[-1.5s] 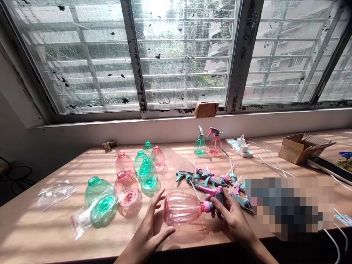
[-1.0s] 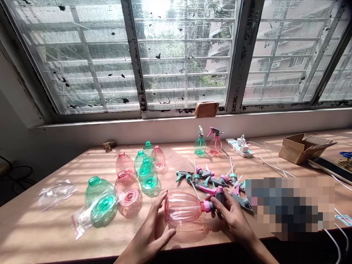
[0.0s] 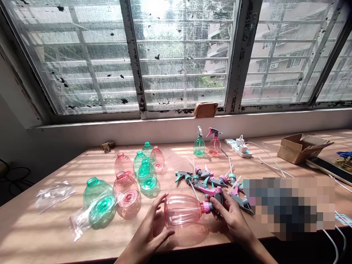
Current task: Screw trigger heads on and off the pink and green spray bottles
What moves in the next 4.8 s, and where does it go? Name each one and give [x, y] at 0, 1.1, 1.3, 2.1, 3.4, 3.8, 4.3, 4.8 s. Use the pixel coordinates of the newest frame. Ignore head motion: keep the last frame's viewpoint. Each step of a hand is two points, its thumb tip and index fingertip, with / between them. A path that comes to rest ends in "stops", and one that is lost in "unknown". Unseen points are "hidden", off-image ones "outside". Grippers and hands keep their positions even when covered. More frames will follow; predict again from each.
pink spray bottle: [183, 210] [182, 218] [183, 217] [182, 212] [181, 209] [180, 209] [180, 214] [180, 214]
left hand: [171, 227]/[165, 195] [161, 214]/[168, 201] [166, 221]/[169, 201] [170, 226]/[166, 195] [167, 218]/[166, 194] [164, 216]/[163, 193] [170, 226]/[168, 197] [165, 218]/[165, 197]
right hand: [211, 197]/[209, 198] [210, 198]/[205, 195] [210, 198]/[206, 197] [208, 200]/[210, 197] [205, 206]/[207, 198] [204, 208]/[205, 198] [205, 206]/[206, 185] [206, 205]/[207, 180]

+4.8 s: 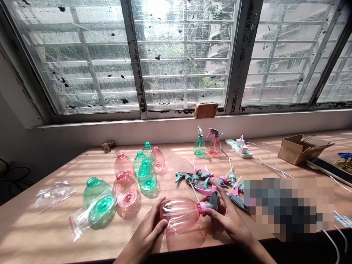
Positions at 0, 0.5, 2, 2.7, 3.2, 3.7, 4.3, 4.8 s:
pink spray bottle: [180, 215] [180, 215] [179, 215] [182, 216] [182, 215] [179, 209] [223, 150] [211, 151]
pink and grey trigger head: [212, 199] [213, 200] [212, 201] [214, 200] [213, 198] [209, 194] [224, 134] [212, 133]
left hand: [164, 218]/[165, 197] [171, 235]/[168, 199] [169, 228]/[166, 196] [174, 238]/[168, 201] [174, 236]/[169, 199] [170, 223]/[164, 196] [167, 219]/[165, 196] [169, 221]/[171, 202]
right hand: [206, 206]/[207, 181] [206, 206]/[204, 187] [206, 206]/[205, 206] [208, 200]/[211, 208] [207, 198]/[206, 203] [208, 199]/[206, 198] [227, 135]/[228, 134] [206, 138]/[209, 134]

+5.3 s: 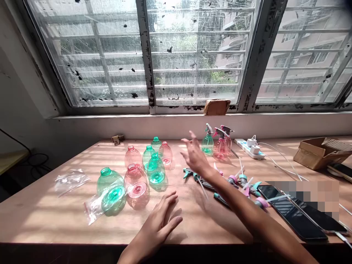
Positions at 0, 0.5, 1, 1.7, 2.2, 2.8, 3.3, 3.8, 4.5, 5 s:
green spray bottle: [156, 171] [164, 179] [189, 200] [180, 200] [179, 201] [179, 201] [179, 201] [179, 200] [182, 203] [183, 204]
teal and grey trigger head: [223, 199] [223, 199] [223, 199] [224, 196] [225, 199] [213, 214] [226, 209] [266, 207] [238, 202] [225, 219]
left hand: [179, 217]/[179, 196] [179, 217]/[181, 199] [178, 216]/[171, 192] [177, 214]/[169, 187] [177, 215]/[170, 186] [177, 215]/[170, 187] [177, 215]/[170, 187] [176, 213]/[169, 186] [178, 218]/[171, 187] [177, 213]/[172, 187]
right hand: [183, 151]/[182, 140] [167, 175]/[165, 172] [210, 210]/[207, 210] [222, 199]/[213, 190] [227, 204]/[231, 195] [206, 219]/[204, 196] [219, 215]/[213, 194] [297, 229]/[267, 200] [265, 201]/[233, 192] [213, 218]/[208, 201]

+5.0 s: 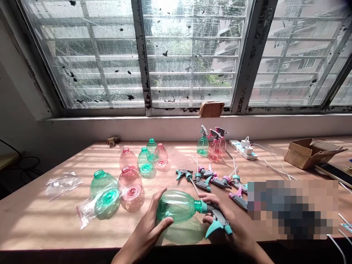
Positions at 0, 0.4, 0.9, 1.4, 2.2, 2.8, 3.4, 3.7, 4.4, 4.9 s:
green spray bottle: [177, 206] [179, 208] [183, 209] [184, 209] [180, 212] [181, 209] [184, 208] stops
teal and grey trigger head: [217, 219] [218, 216] [219, 208] [220, 206] stops
left hand: [171, 215]/[166, 189] [162, 205]/[163, 189] [174, 226]/[166, 190] [170, 213]/[168, 193] [173, 222]/[167, 193] [174, 227]/[169, 192] [173, 224]/[167, 192] [169, 218]/[166, 191] [169, 214]/[167, 191] [169, 215]/[167, 191]
right hand: [206, 219]/[201, 202] [207, 214]/[204, 206] [214, 205]/[209, 201] [212, 206]/[209, 202] [213, 204]/[208, 202] stops

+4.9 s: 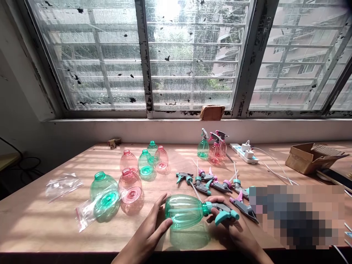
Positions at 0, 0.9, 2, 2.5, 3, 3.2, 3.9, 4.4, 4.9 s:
left hand: [169, 218]/[167, 194] [172, 224]/[168, 193] [173, 226]/[168, 193] [172, 226]/[166, 193] [174, 231]/[166, 193] [168, 216]/[168, 194] [171, 223]/[168, 195] stops

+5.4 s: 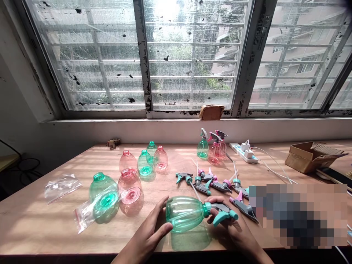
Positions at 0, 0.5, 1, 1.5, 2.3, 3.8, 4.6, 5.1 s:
green spray bottle: [185, 214] [185, 215] [183, 221] [184, 221] [197, 202] [184, 150] stops
teal and grey trigger head: [222, 213] [222, 214] [219, 213] [218, 209] [232, 196] [185, 136] stops
pink spray bottle: [130, 189] [130, 189] [130, 189] [130, 189] [130, 189] [130, 189] [130, 189] [139, 191]
left hand: [170, 223]/[168, 196] [173, 231]/[168, 197] [174, 239]/[171, 202] [174, 248]/[170, 203] [174, 233]/[170, 198] [175, 238]/[179, 215] stops
right hand: [213, 208]/[208, 205] [212, 209]/[208, 207] [213, 213]/[207, 210] [209, 212]/[206, 209] [223, 199]/[224, 202] [191, 148]/[193, 144] [155, 162]/[155, 150] [150, 186]/[150, 184]

